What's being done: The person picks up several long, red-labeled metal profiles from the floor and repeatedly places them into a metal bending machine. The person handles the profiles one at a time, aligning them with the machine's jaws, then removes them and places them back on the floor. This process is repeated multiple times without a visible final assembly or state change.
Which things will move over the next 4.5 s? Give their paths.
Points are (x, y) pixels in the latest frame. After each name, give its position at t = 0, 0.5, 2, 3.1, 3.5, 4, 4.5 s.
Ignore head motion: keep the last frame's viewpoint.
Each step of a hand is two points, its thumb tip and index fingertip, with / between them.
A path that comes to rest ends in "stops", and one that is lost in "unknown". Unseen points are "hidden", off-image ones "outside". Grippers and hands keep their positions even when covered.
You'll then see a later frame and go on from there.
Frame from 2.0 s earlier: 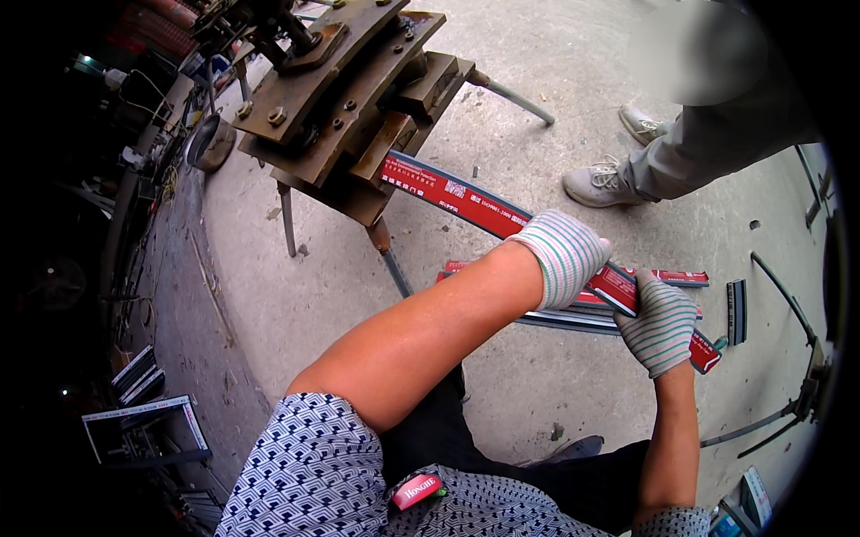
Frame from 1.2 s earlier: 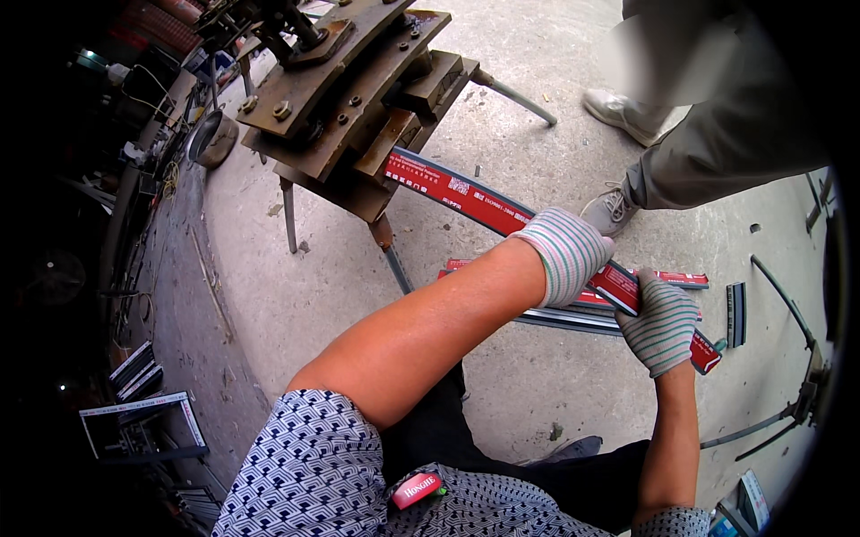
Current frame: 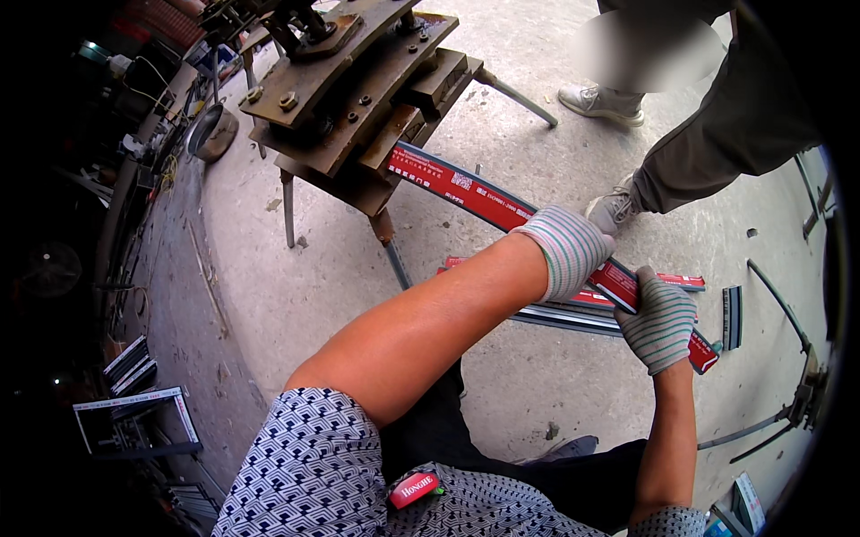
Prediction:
red-labeled metal profile: (505, 212) (506, 213) (506, 214) (541, 236) (554, 237) (600, 245) (676, 305)
left hand: (577, 274)/(584, 257) (576, 275)/(583, 258) (574, 278)/(579, 256) (590, 279)/(594, 264) (603, 281)/(605, 270) (615, 261)/(620, 243) (654, 298)/(657, 285)
right hand: (621, 310)/(637, 285) (619, 311)/(636, 287) (624, 312)/(638, 291) (654, 326)/(665, 311) (647, 324)/(657, 310) (664, 316)/(684, 283) (678, 309)/(687, 280)

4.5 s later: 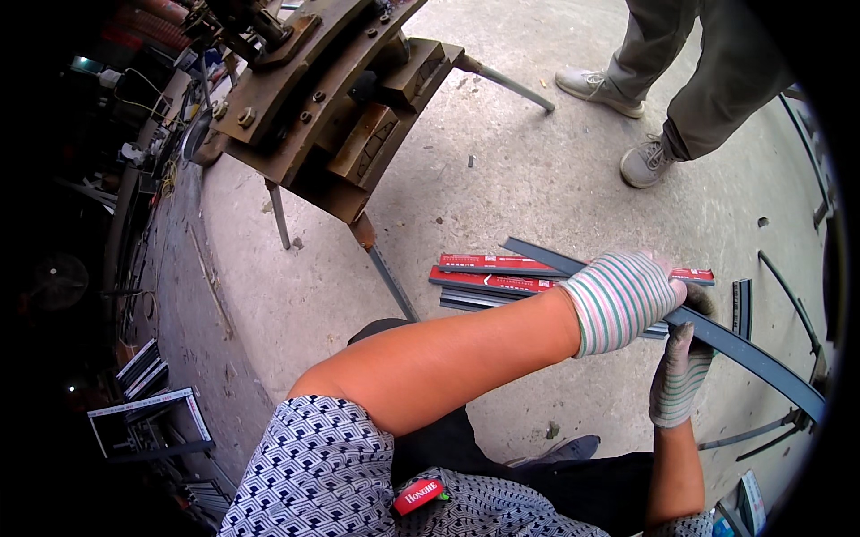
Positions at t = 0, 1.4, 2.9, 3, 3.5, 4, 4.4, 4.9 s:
red-labeled metal profile: (679, 314) (691, 294) (541, 212) (538, 212) (533, 214) (530, 216) (530, 216) (535, 198)
left hand: (655, 306)/(658, 291) (660, 299)/(660, 273) (499, 157)/(508, 184) (494, 157)/(503, 184) (491, 161)/(499, 186) (488, 165)/(497, 191) (487, 167)/(496, 187) (495, 158)/(503, 177)
right hand: (680, 320)/(693, 284) (739, 310)/(735, 282) (646, 329)/(655, 278) (645, 330)/(653, 279) (646, 332)/(653, 282) (644, 336)/(651, 283) (643, 330)/(651, 280) (652, 292)/(654, 246)

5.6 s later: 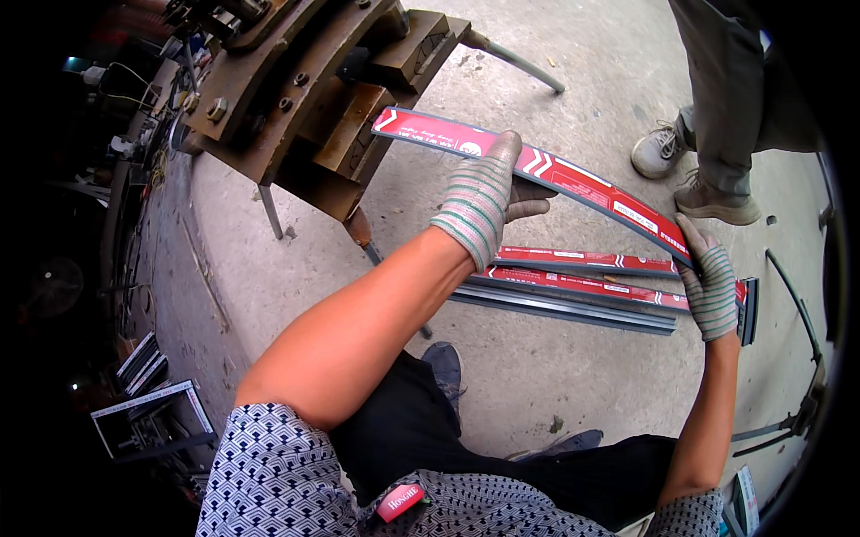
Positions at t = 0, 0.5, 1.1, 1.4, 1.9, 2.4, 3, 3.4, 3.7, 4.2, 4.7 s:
red-labeled metal profile: (558, 173) (565, 165) (558, 175) (556, 181) (555, 189) (549, 193) (554, 181) (555, 177) (558, 171) (564, 172) (573, 162)
right hand: (683, 262)/(682, 216) (688, 249)/(684, 204) (686, 274)/(687, 225) (675, 284)/(671, 243) (673, 300)/(681, 250) (661, 302)/(670, 252) (665, 268)/(668, 220) (670, 260)/(672, 212) (677, 253)/(677, 205) (688, 257)/(688, 208) (705, 252)/(702, 197)

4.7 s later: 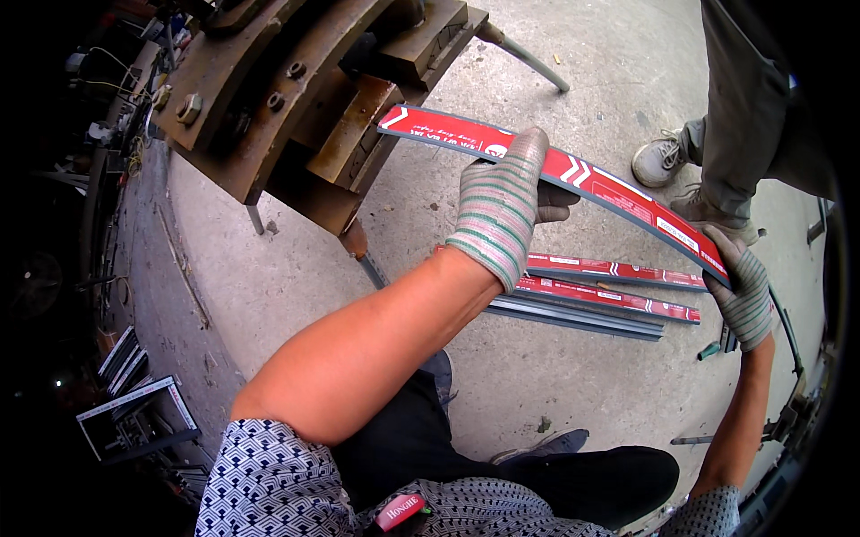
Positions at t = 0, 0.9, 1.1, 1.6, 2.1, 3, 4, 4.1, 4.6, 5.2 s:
red-labeled metal profile: (590, 180) (580, 189) (569, 203) (540, 198) (536, 199) (536, 196) (540, 193) stops
left hand: (538, 132)/(547, 155) (527, 140)/(533, 164) (522, 144)/(529, 167) (522, 151)/(522, 176) (556, 171)/(549, 182) (550, 166)/(544, 182) (556, 166)/(542, 180) (556, 166)/(543, 180) (556, 161)/(548, 179) (554, 158)/(548, 177)
right hand: (707, 278)/(710, 225) (690, 295)/(694, 247) (679, 307)/(688, 257) (652, 317)/(670, 262) (644, 309)/(663, 259) (642, 304)/(659, 259) stops

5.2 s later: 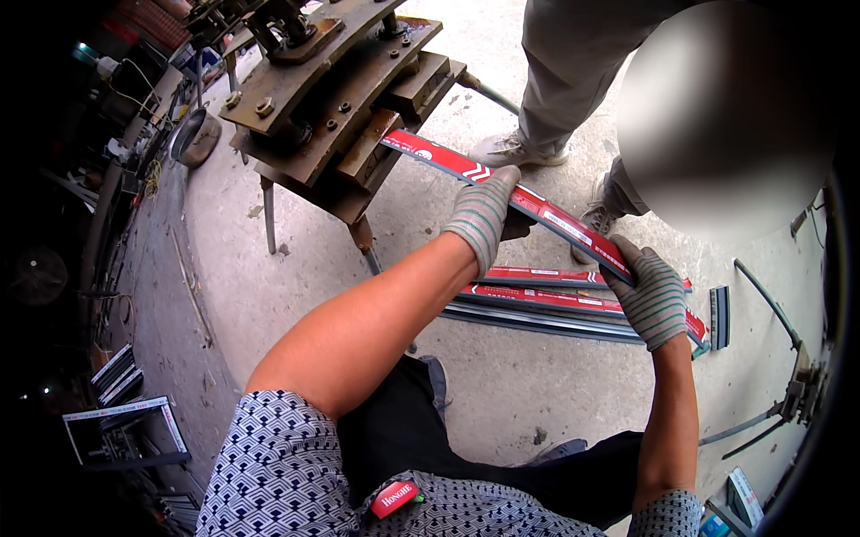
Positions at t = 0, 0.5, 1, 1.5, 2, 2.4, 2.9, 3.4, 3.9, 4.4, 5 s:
red-labeled metal profile: (513, 196) (516, 197) (516, 195) (600, 225) (619, 241) (615, 251) (564, 360) (548, 369) stops
red-labeled metal profile: (539, 320) (539, 320) (539, 320) (539, 320) (539, 320) (539, 320) (539, 320) (539, 320) (538, 327) (554, 329) (531, 267)
left hand: (517, 166)/(515, 184) (516, 167)/(518, 186) (521, 170)/(522, 187) (625, 220)/(618, 241) (657, 256)/(631, 262) (637, 264)/(604, 266) (584, 253)/(546, 256) (569, 245)/(535, 249) (571, 246)/(531, 245) (584, 270)/(549, 260) (582, 309)/(560, 283)
right hand: (610, 273)/(617, 239) (610, 275)/(616, 243) (613, 274)/(618, 244) (659, 325)/(667, 300) (648, 347)/(649, 340) (639, 348)/(639, 341) (612, 374)/(605, 367) (578, 361)/(586, 341) (584, 352)/(589, 331) (591, 345)/(590, 328) (611, 341)/(611, 329)

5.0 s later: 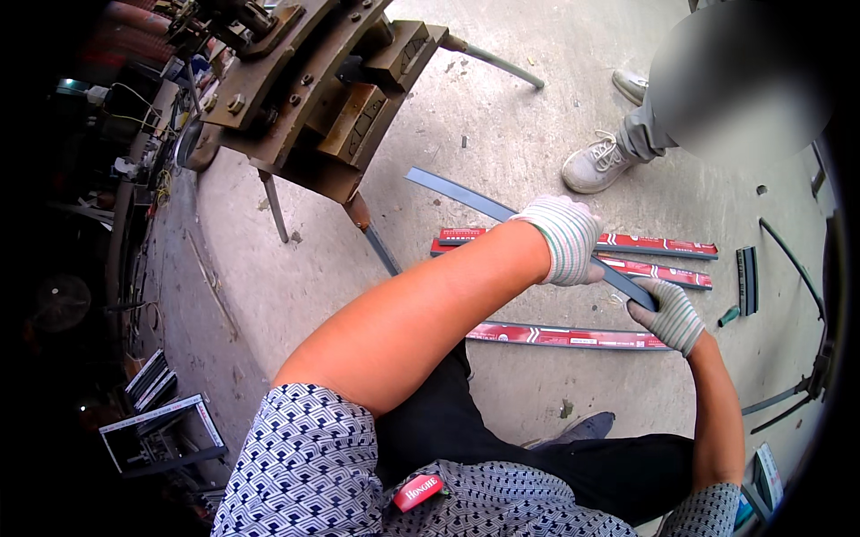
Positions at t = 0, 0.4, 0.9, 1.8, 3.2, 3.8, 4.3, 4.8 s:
red-labeled metal profile: (540, 231) (550, 220) (532, 204) (571, 194) (521, 195) (515, 198) (511, 203) (505, 210)
left hand: (596, 274)/(572, 246) (590, 256)/(568, 240) (588, 245)/(568, 225) (600, 219)/(598, 204) (551, 239)/(544, 210) (548, 247)/(535, 214) (542, 259)/(531, 224) (532, 270)/(526, 236)
right hand: (632, 307)/(632, 294) (643, 296)/(647, 292) (645, 275)/(651, 272) (662, 262)/(672, 247) (616, 277)/(629, 253) (612, 280)/(627, 260) (607, 294)/(622, 268) (598, 309)/(613, 286)

